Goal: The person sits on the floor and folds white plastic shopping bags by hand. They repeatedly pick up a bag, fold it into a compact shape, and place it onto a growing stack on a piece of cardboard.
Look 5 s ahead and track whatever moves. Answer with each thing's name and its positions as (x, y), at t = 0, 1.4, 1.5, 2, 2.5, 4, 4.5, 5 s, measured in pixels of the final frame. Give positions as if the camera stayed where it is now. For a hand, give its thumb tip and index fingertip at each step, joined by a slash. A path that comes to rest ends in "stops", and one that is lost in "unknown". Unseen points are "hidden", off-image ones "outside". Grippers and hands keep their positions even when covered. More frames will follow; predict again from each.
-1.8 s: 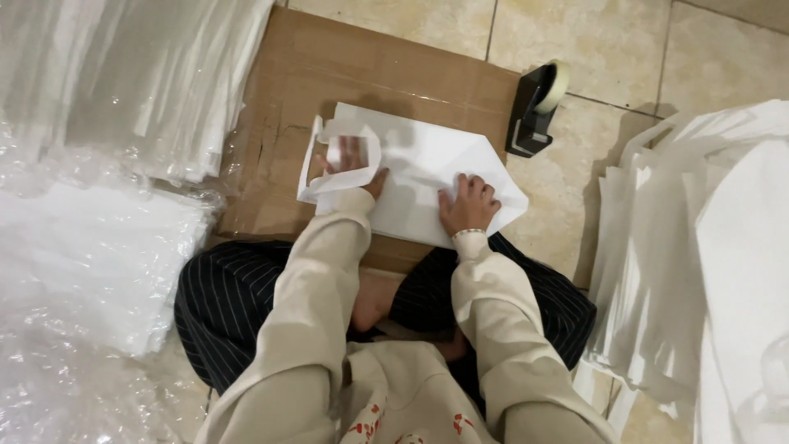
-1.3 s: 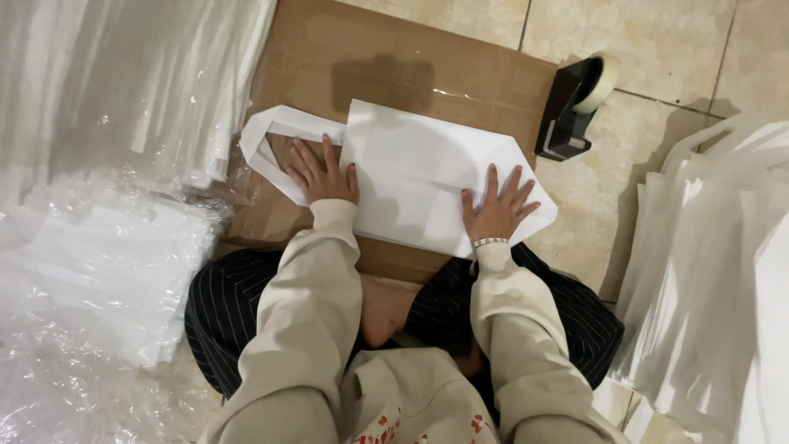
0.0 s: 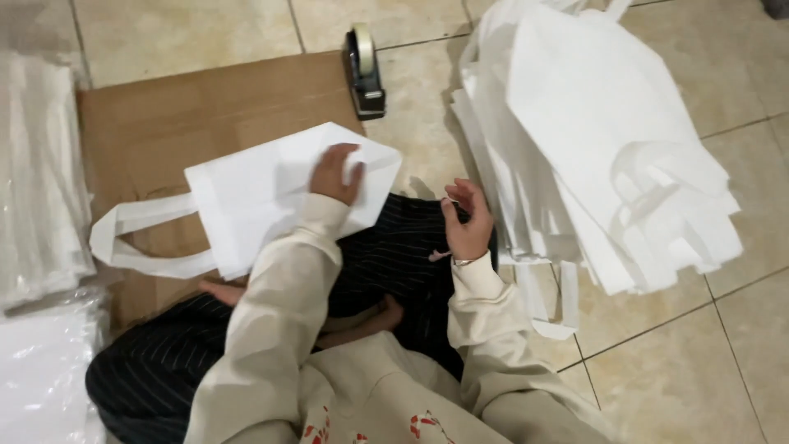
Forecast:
white tote bag: (286, 197) (235, 238) (235, 238) (235, 238) (235, 238) hidden hidden hidden
white tote bag: (610, 136) (441, 220) (386, 222) (452, 94) (414, 75) (276, 188) stops
white tote bag: hidden (593, 148) (592, 144) (608, 126) (544, 170) (449, 129) stops
left hand: (360, 165)/(357, 147) (366, 123)/(371, 139) (313, 124)/(319, 144) (229, 151)/(234, 119) (384, 224)/(370, 213) (255, 216)/(232, 191) (200, 200)/(182, 211) (201, 204)/(218, 212)
right hand: (444, 201)/(457, 180) (501, 191)/(474, 183) (471, 190)/(444, 190) (450, 155)/(473, 165) (399, 149)/(429, 150) (327, 214)/(340, 224) (372, 173)/(401, 168) (355, 188)/(366, 164)

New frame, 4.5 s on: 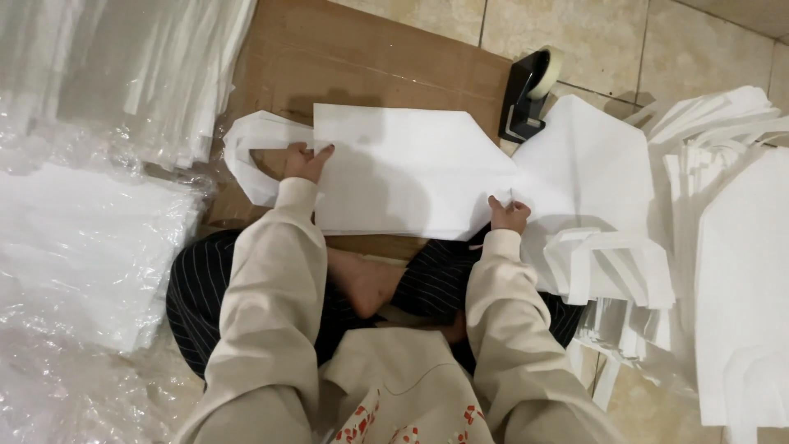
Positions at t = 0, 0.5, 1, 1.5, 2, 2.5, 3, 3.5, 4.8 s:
white tote bag: (586, 191) (586, 191) (586, 191) (586, 191) (586, 191) (586, 191) (589, 196) (586, 290) (412, 170)
left hand: (331, 147)/(305, 147) (336, 154)/(337, 164) (317, 176)/(305, 171) (321, 168)/(302, 141) (316, 145)/(296, 138) (506, 271)/(502, 222) (572, 286)/(575, 282) (495, 344)/(508, 333) (365, 182)/(374, 173)
right hand: (492, 197)/(517, 205) (481, 209)/(495, 189) (494, 194)/(528, 192) (498, 199)/(528, 183) (497, 203)/(519, 183) (520, 247)/(551, 239) (606, 320)/(612, 317) (673, 306)/(616, 273) (472, 202)/(491, 193)

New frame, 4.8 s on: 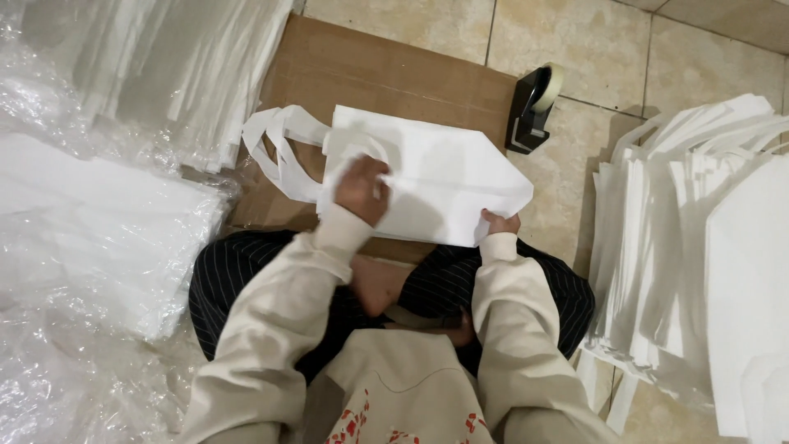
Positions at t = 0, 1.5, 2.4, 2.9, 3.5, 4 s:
white tote bag: (425, 179) (431, 168) (437, 172) (429, 167) (431, 175) (470, 202)
left hand: (379, 183)/(387, 174) (348, 172)/(326, 137) (341, 163)/(324, 137) (333, 164)/(321, 158) (350, 191)/(340, 154) (485, 239)/(484, 210)
right hand: (483, 209)/(502, 201) (494, 208)/(530, 197) (531, 199)/(536, 195) (504, 202)/(517, 196) (492, 223)/(507, 212) (531, 234)/(547, 227)

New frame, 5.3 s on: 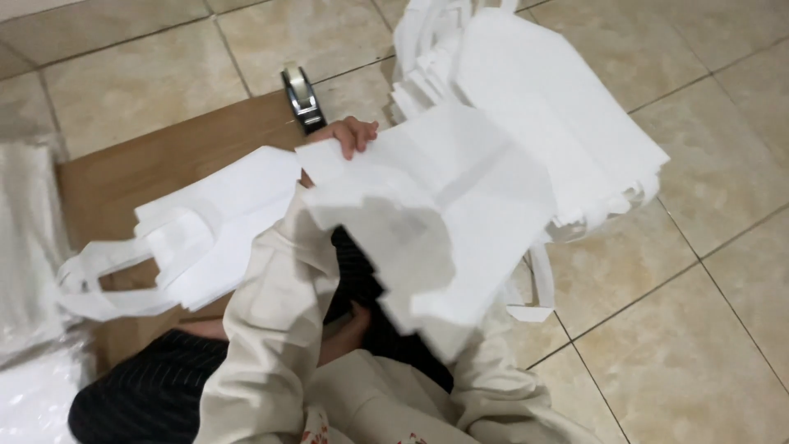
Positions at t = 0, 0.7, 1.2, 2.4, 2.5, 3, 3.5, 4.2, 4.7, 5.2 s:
white tote bag: (438, 216) (303, 169) (323, 188) (274, 195) (273, 199) (272, 207) (288, 216) (273, 205) (274, 190) (283, 215)
left hand: (309, 189)/(349, 156) (84, 184)/(99, 169) (193, 269)/(176, 250) (198, 253)/(178, 239) (169, 258)/(142, 253) (182, 252)/(181, 256) (188, 246)/(175, 258) (167, 259)/(150, 249) (172, 253)/(163, 255) (183, 263)/(160, 251)
right hand: (444, 227)/(432, 222) (317, 202)/(321, 183) (329, 199)/(345, 188) (305, 207)/(323, 180) (306, 208)/(322, 180) (305, 204)/(320, 176) (310, 188)/(329, 161) (310, 187)/(316, 182) (292, 194)/(301, 196) (305, 207)/(320, 183)

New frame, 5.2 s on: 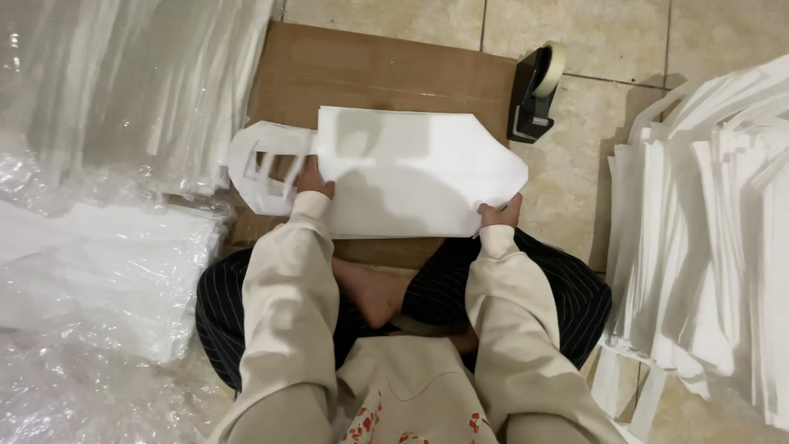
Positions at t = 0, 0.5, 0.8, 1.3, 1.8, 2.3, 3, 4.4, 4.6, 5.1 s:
white tote bag: (417, 173) (412, 171) (413, 164) (371, 158) (371, 158) (371, 158) (371, 158) hidden hidden hidden
white tote bag: outside outside outside outside outside outside (489, 114) (441, 158) (415, 172) (419, 173)
left hand: (329, 182)/(314, 158) (335, 181)/(307, 159) (374, 196)/(345, 172) (668, 320)/(710, 294) (732, 391)/(751, 383) (787, 342)/outside (426, 217)/(425, 194) (307, 173)/(264, 149) (301, 160)/(297, 151) (434, 231)/(440, 208)
right hand: (481, 206)/(507, 189) (483, 203)/(509, 188) (490, 207)/(516, 195) (776, 339)/outside outside (685, 361)/(690, 356) (491, 223)/(468, 221) (418, 202)/(430, 212) (403, 207)/(400, 224) (399, 223)/(410, 223)

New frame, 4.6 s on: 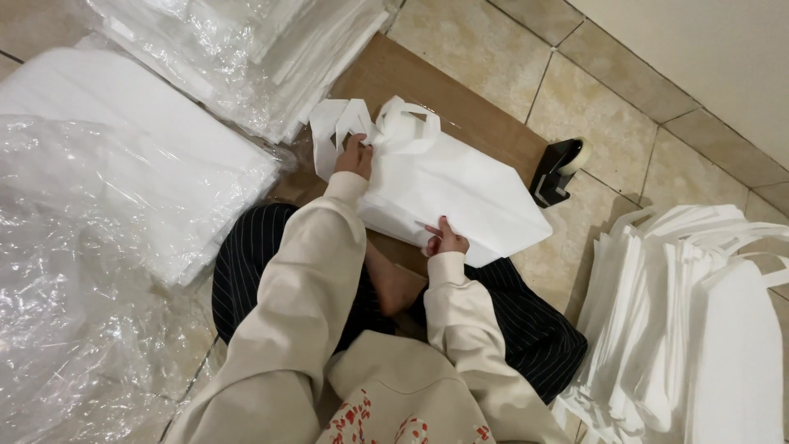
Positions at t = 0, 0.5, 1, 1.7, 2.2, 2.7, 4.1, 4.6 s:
white tote bag: (456, 191) (451, 197) (454, 196) (453, 183) (455, 179) (439, 200) stops
white tote bag: (737, 358) (737, 358) (737, 358) (737, 358) (737, 358) (737, 358) (745, 262) (524, 151)
left hand: (368, 145)/(364, 137) (462, 243)/(471, 227) (409, 170)/(393, 153) (388, 177)/(371, 153) (435, 201)/(434, 167) (657, 389)/(687, 381) (585, 249)/(586, 242) (386, 133)/(392, 132)
right hand: (442, 214)/(432, 229) (413, 234)/(420, 239) (429, 239)/(425, 245) (448, 238)/(437, 242) (462, 233)/(450, 234) (713, 409)/(769, 420) (670, 309)/(645, 283) (500, 215)/(489, 213)

